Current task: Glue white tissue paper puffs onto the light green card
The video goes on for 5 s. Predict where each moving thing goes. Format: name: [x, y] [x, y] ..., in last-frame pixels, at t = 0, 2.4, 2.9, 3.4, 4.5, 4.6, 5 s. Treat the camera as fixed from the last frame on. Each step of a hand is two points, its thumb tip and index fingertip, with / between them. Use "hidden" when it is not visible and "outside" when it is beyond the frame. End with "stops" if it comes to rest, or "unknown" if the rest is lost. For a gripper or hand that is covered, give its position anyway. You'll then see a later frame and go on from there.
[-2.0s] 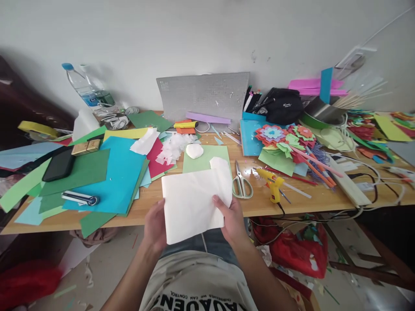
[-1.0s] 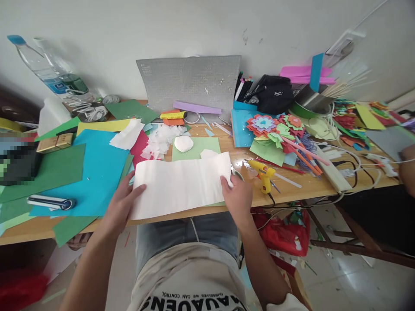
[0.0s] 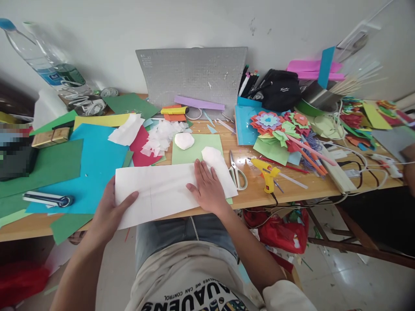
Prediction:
white tissue paper roll: [130, 192] [85, 199] [146, 184] hidden [161, 176] [163, 176] [159, 174]
white tissue sheet: [182, 188] [174, 185] [207, 175] [209, 175] [225, 170] [223, 172] [217, 174]
left hand: [139, 188]/[122, 174] [88, 194]/[91, 186] [145, 175]/[147, 168] unknown
right hand: [187, 184]/[195, 162] [207, 178]/[219, 167] [250, 164]/[251, 161] [164, 187]/[166, 159] [187, 172]/[192, 141] [176, 191]/[187, 141] [187, 178]/[183, 180]

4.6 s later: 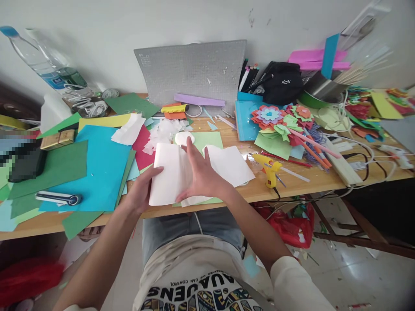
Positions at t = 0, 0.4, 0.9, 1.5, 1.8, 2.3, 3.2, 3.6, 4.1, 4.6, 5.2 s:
white tissue paper roll: [165, 174] [161, 172] [100, 112] [117, 108] [121, 107] stops
white tissue sheet: [224, 168] [218, 170] [207, 175] [209, 176] [213, 178] [217, 178] [202, 178] [202, 176] [200, 177] [205, 174] [184, 180]
left hand: [165, 166]/[169, 163] [165, 163]/[164, 161] [106, 110]/[87, 100] unknown
right hand: [178, 188]/[187, 139] [188, 175]/[185, 178] [200, 165]/[197, 160] [226, 179]/[227, 168] [235, 187]/[228, 174] [244, 178]/[249, 170] [233, 169]/[236, 161] [233, 169]/[235, 163] [230, 167]/[234, 164] [232, 168]/[242, 154] [194, 191]/[185, 190]

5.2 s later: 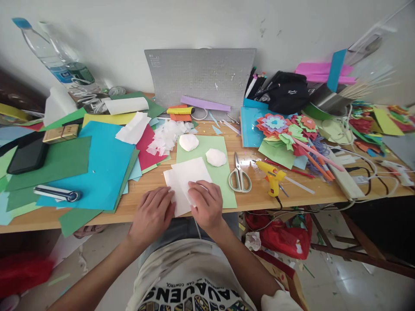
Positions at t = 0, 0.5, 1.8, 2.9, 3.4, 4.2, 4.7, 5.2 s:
left hand: [173, 204]/[178, 191] [160, 202]/[168, 192] [184, 202]/[192, 194] [187, 193]/[190, 182] [186, 198]/[192, 184] [198, 193]/[199, 190] [196, 194]/[202, 188] [198, 190]/[201, 178]
right hand: [196, 194]/[187, 193] [177, 207]/[173, 204] [197, 167]/[198, 165] [192, 184]/[187, 182] [207, 173]/[200, 170] [204, 167]/[203, 165] [206, 165]/[204, 165] [204, 173]/[202, 170]

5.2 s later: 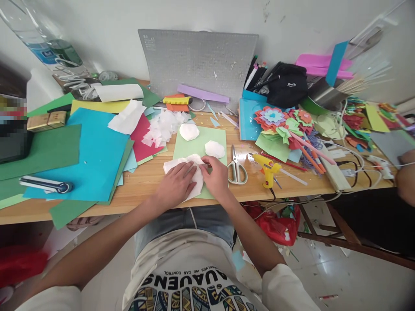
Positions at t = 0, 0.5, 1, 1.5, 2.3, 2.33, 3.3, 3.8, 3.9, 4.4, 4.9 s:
white tissue sheet: [191, 174] [192, 179] [186, 181] [184, 179] [189, 180] [189, 180] [193, 176] [195, 175] [195, 175] [198, 179] [199, 177]
left hand: [195, 182]/[197, 170] [193, 176]/[193, 168] [184, 173]/[183, 162] [172, 169]/[173, 168] [176, 188]/[187, 179] [176, 190]/[187, 180] [189, 175]/[188, 177] [190, 175]/[193, 166] [190, 175]/[190, 161] [192, 176]/[198, 167] [197, 176]/[200, 167]
right hand: [201, 165]/[199, 162] [203, 167]/[196, 168] [197, 176]/[189, 173] [193, 174]/[186, 171] [202, 188]/[194, 177] [201, 191]/[194, 178] [200, 190]/[194, 177] [200, 189]/[198, 175] [200, 189]/[198, 175] [201, 187]/[198, 173] [204, 178]/[205, 167]

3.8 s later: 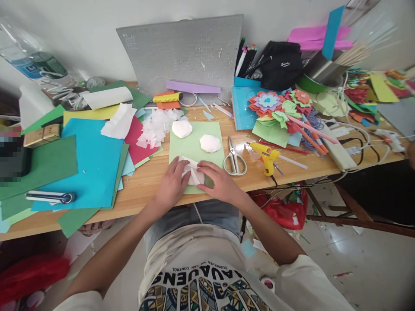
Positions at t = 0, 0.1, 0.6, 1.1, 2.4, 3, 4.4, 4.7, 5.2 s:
left hand: [188, 173]/[190, 163] [188, 172]/[187, 159] [189, 174]/[195, 164] [195, 173]/[197, 164] [180, 174]/[183, 168] [182, 171]/[182, 170] [185, 164]/[186, 166] [187, 166]/[187, 164] [190, 168]/[189, 168]
right hand: [199, 186]/[195, 172] [199, 185]/[195, 172] [200, 184]/[195, 170] [202, 175]/[202, 164] [194, 173]/[188, 175] [193, 173]/[188, 174] [196, 169]/[192, 162] [195, 168]/[193, 169] [195, 168]/[194, 167]

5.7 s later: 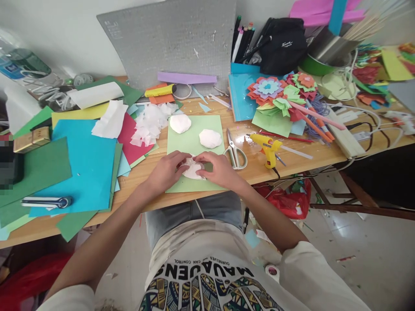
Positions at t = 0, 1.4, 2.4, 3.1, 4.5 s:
left hand: [186, 166]/[191, 159] [186, 169]/[191, 167] [186, 166]/[189, 166] [188, 170]/[192, 170] [194, 172]/[194, 165]

